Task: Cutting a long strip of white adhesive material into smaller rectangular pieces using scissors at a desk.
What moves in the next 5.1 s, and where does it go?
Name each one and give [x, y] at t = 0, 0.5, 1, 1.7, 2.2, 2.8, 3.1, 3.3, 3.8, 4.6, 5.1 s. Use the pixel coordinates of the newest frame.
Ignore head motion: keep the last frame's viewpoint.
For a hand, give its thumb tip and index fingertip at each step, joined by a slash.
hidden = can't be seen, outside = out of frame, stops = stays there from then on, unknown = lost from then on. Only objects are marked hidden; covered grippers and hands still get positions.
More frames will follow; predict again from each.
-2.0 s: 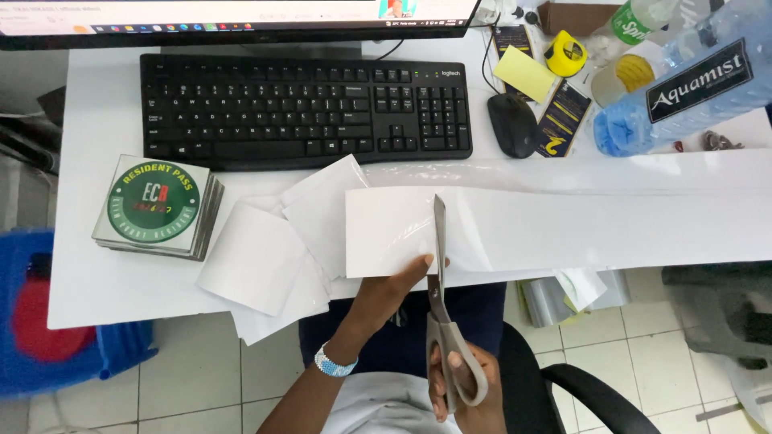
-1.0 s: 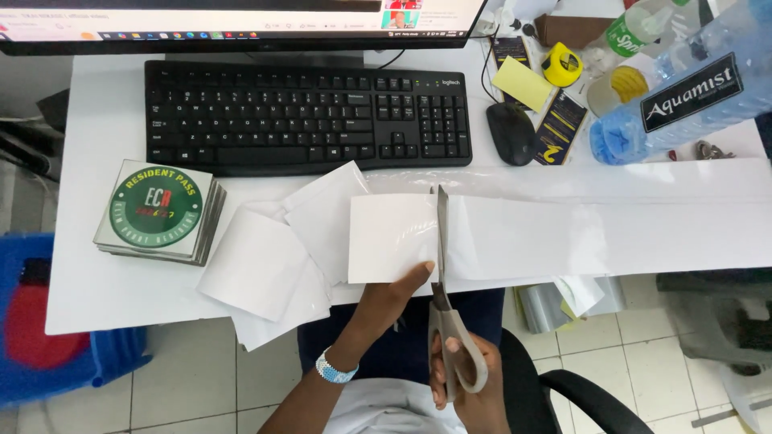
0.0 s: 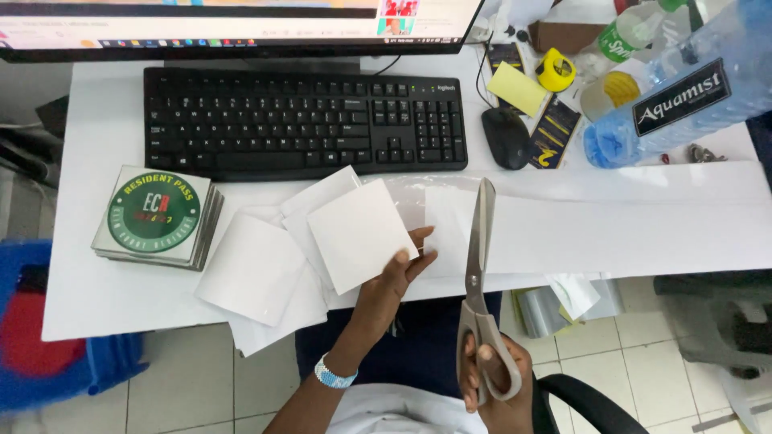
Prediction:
grey-handled scissors: [475, 287] [488, 302] [513, 303] [500, 239] [505, 230] [504, 224] [515, 228] [517, 225] [514, 235] [451, 357] [441, 326]
long white adhesive strip: [597, 235] [593, 237] [593, 232] [556, 239] [559, 243] [545, 232] [548, 234] [550, 228] [555, 228] [558, 228] [553, 223]
white rectangular adhesive piece: [362, 236] [310, 229] stops
left hand: [411, 254]/[426, 232] [431, 249]/[407, 209] [415, 245]/[420, 220] [361, 250]/[343, 223] [366, 251]/[340, 223] [369, 255]/[339, 224] [377, 265]/[307, 229] [411, 253]/[388, 223] [411, 248]/[404, 266] [425, 251]/[413, 233] [426, 255]/[410, 236]
right hand: [476, 347]/[466, 351] [489, 355]/[478, 362] [487, 358]/[487, 353] [465, 279]/[466, 271] [465, 258]/[463, 259] [470, 246]/[468, 247] [476, 255]/[473, 257] [473, 257]/[472, 259] [483, 267]/[482, 268] [467, 410]/[451, 415] [449, 371]/[435, 377]

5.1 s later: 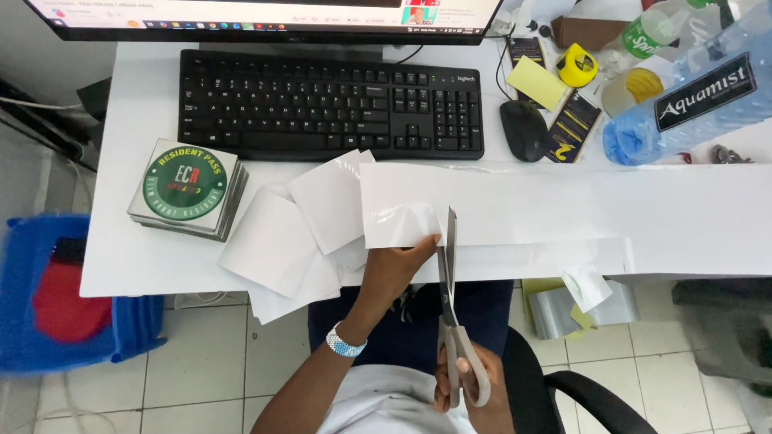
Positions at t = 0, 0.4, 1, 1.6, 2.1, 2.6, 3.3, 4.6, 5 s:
grey-handled scissors: [449, 311] [447, 309] [446, 304] [445, 305] [446, 305] [445, 306] [446, 306] [449, 307] [450, 291]
left hand: [438, 237]/[423, 220] [438, 237]/[420, 218] [438, 238]/[419, 219] [437, 239]/[415, 215] [438, 239]/[411, 213] [439, 238]/[410, 213] [437, 240]/[416, 216] [440, 237]/[450, 227] [443, 241]/[457, 243]
right hand: [455, 354]/[440, 360] [451, 349]/[439, 357] [450, 341]/[438, 354] [444, 346]/[437, 355] [441, 346]/[442, 358] [439, 348]/[440, 357] [441, 346]/[444, 360] [453, 351]/[443, 362] [457, 335]/[443, 347]

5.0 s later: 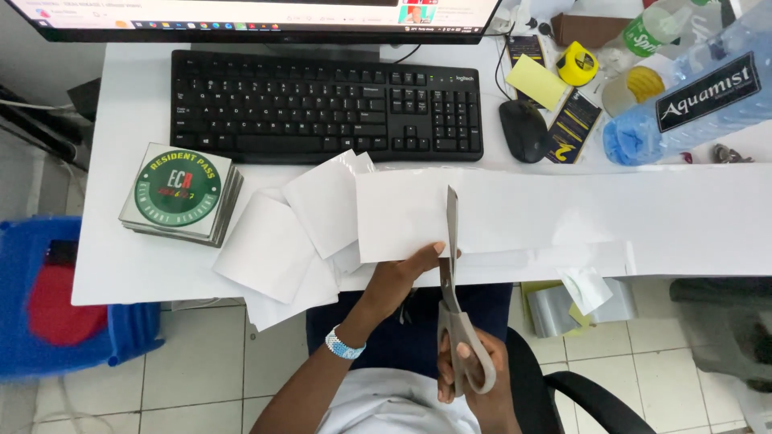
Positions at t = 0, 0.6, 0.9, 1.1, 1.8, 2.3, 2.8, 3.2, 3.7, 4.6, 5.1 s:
grey-handled scissors: [450, 295] [453, 281] [452, 283] [451, 284] [453, 286] [454, 287] [456, 278] [457, 274] [496, 306] [489, 309] [487, 307]
long white adhesive strip: [564, 213] [566, 213] [565, 212] [566, 213] [573, 213] [582, 214] [616, 218] [616, 218] [607, 215] [603, 205] [601, 206]
white rectangular adhesive piece: hidden hidden hidden hidden hidden hidden [407, 220] [389, 217] [347, 208] stops
left hand: [443, 246]/[458, 246] [442, 248]/[455, 246] [442, 246]/[453, 250] [442, 245]/[456, 245] [442, 246]/[456, 246] [441, 247]/[448, 246] [428, 269]/[449, 250] [429, 234]/[442, 227] [462, 245]/[458, 220] [429, 225]/[427, 197] [428, 227]/[427, 198]
right hand: [457, 340]/[443, 351] [459, 324]/[445, 335] [453, 324]/[445, 337] [455, 325]/[445, 339] [453, 330]/[450, 342] [456, 329]/[451, 341] [457, 315]/[448, 330] [457, 321]/[454, 330] [506, 365]/[489, 372] [496, 354]/[482, 365] [495, 349]/[478, 361]

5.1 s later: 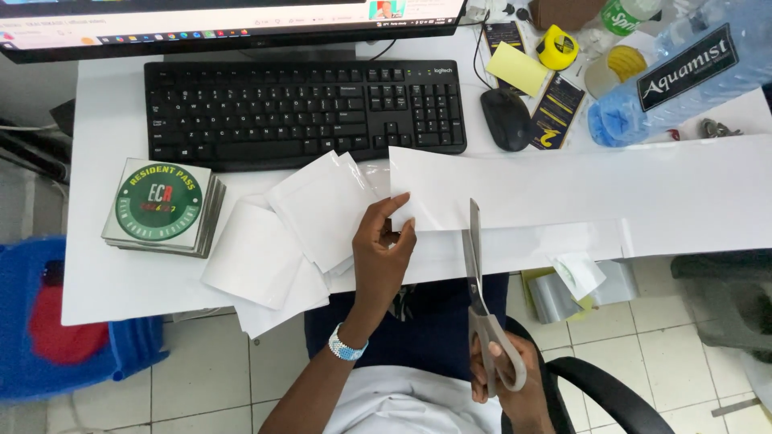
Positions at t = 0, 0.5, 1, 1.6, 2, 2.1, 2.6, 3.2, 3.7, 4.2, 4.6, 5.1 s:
grey-handled scissors: [478, 299] [477, 296] [465, 298] [476, 298] [474, 298] [474, 297] [472, 296] [473, 296] [473, 295] [472, 294] [469, 297] [455, 304]
long white adhesive strip: [579, 190] [578, 189] [579, 188] [576, 188] [575, 188] [574, 188] [573, 189] [573, 188] [573, 188] [572, 189] [573, 190] [562, 193]
left hand: [410, 224]/[407, 195] [409, 225]/[407, 196] [411, 220]/[398, 192] [405, 219]/[394, 191] [404, 220]/[394, 192] [404, 220]/[394, 191] [405, 221]/[395, 193] [404, 221]/[394, 191] [405, 221]/[396, 192] [404, 222]/[392, 195] [402, 222]/[391, 194] [420, 229]/[401, 208]
right hand: [487, 341]/[473, 354] [487, 338]/[473, 351] [477, 346]/[466, 357] [489, 343]/[471, 353] [487, 342]/[470, 353] [487, 342]/[469, 351] [486, 338]/[468, 350] [488, 340]/[469, 349] [486, 339]/[469, 349] [492, 339]/[466, 349] [481, 340]/[468, 352] [469, 354]/[457, 362]

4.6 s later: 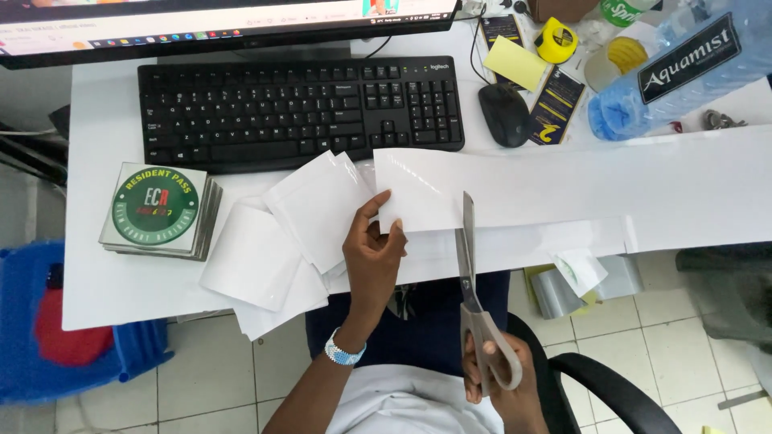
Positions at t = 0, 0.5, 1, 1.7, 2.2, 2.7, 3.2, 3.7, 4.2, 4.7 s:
grey-handled scissors: [469, 295] [455, 302] [443, 309] [442, 303] [442, 303] [440, 305] [441, 305] [440, 306] [441, 302] [440, 284]
long white adhesive strip: [572, 187] [560, 191] [551, 195] [548, 195] [547, 195] [546, 197] [546, 196] [546, 198] stops
left hand: [399, 222]/[388, 193] [418, 229]/[398, 208] [425, 228]/[427, 224] [424, 234]/[445, 239] [424, 234]/[442, 233] [423, 236]/[441, 233] [424, 236]/[440, 233] [423, 236]/[441, 241] [427, 234]/[440, 231] [427, 237]/[446, 238]
right hand: [481, 340]/[468, 351] [469, 353]/[458, 361] [454, 359]/[444, 369] [455, 353]/[442, 361] [450, 353]/[443, 361] [446, 353]/[441, 362] [450, 353]/[445, 363] [449, 355]/[444, 364] [449, 353]/[445, 363] [447, 326]/[435, 335]

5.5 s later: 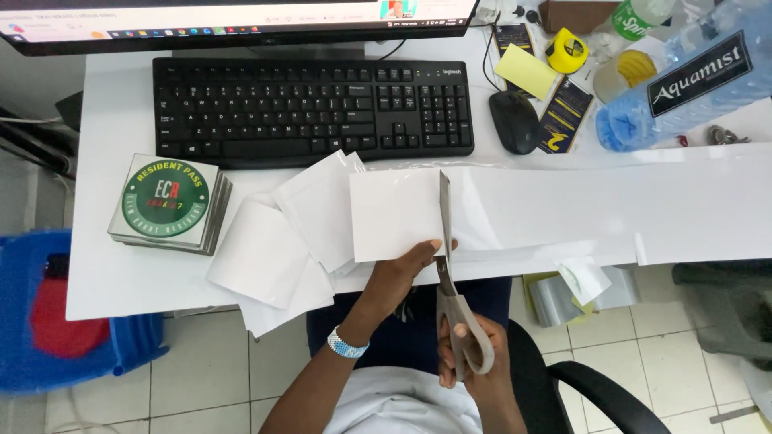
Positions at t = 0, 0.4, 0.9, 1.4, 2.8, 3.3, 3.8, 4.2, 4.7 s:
grey-handled scissors: [448, 281] [448, 283] [448, 282] [449, 275] [493, 314] [487, 301] stops
long white adhesive strip: [561, 206] [562, 207] [569, 206] [609, 206] [597, 203] stops
white rectangular adhesive piece: hidden hidden hidden [398, 217] [329, 221] stops
left hand: [435, 242]/[455, 240] [436, 241]/[457, 241] [435, 241]/[457, 241] [436, 243]/[457, 241] [425, 231]/[422, 203] stops
right hand: [453, 326]/[444, 335] [451, 324]/[449, 337] [451, 325]/[447, 336] [453, 316]/[446, 329] [505, 359]/[490, 369] [500, 343]/[482, 356] stops

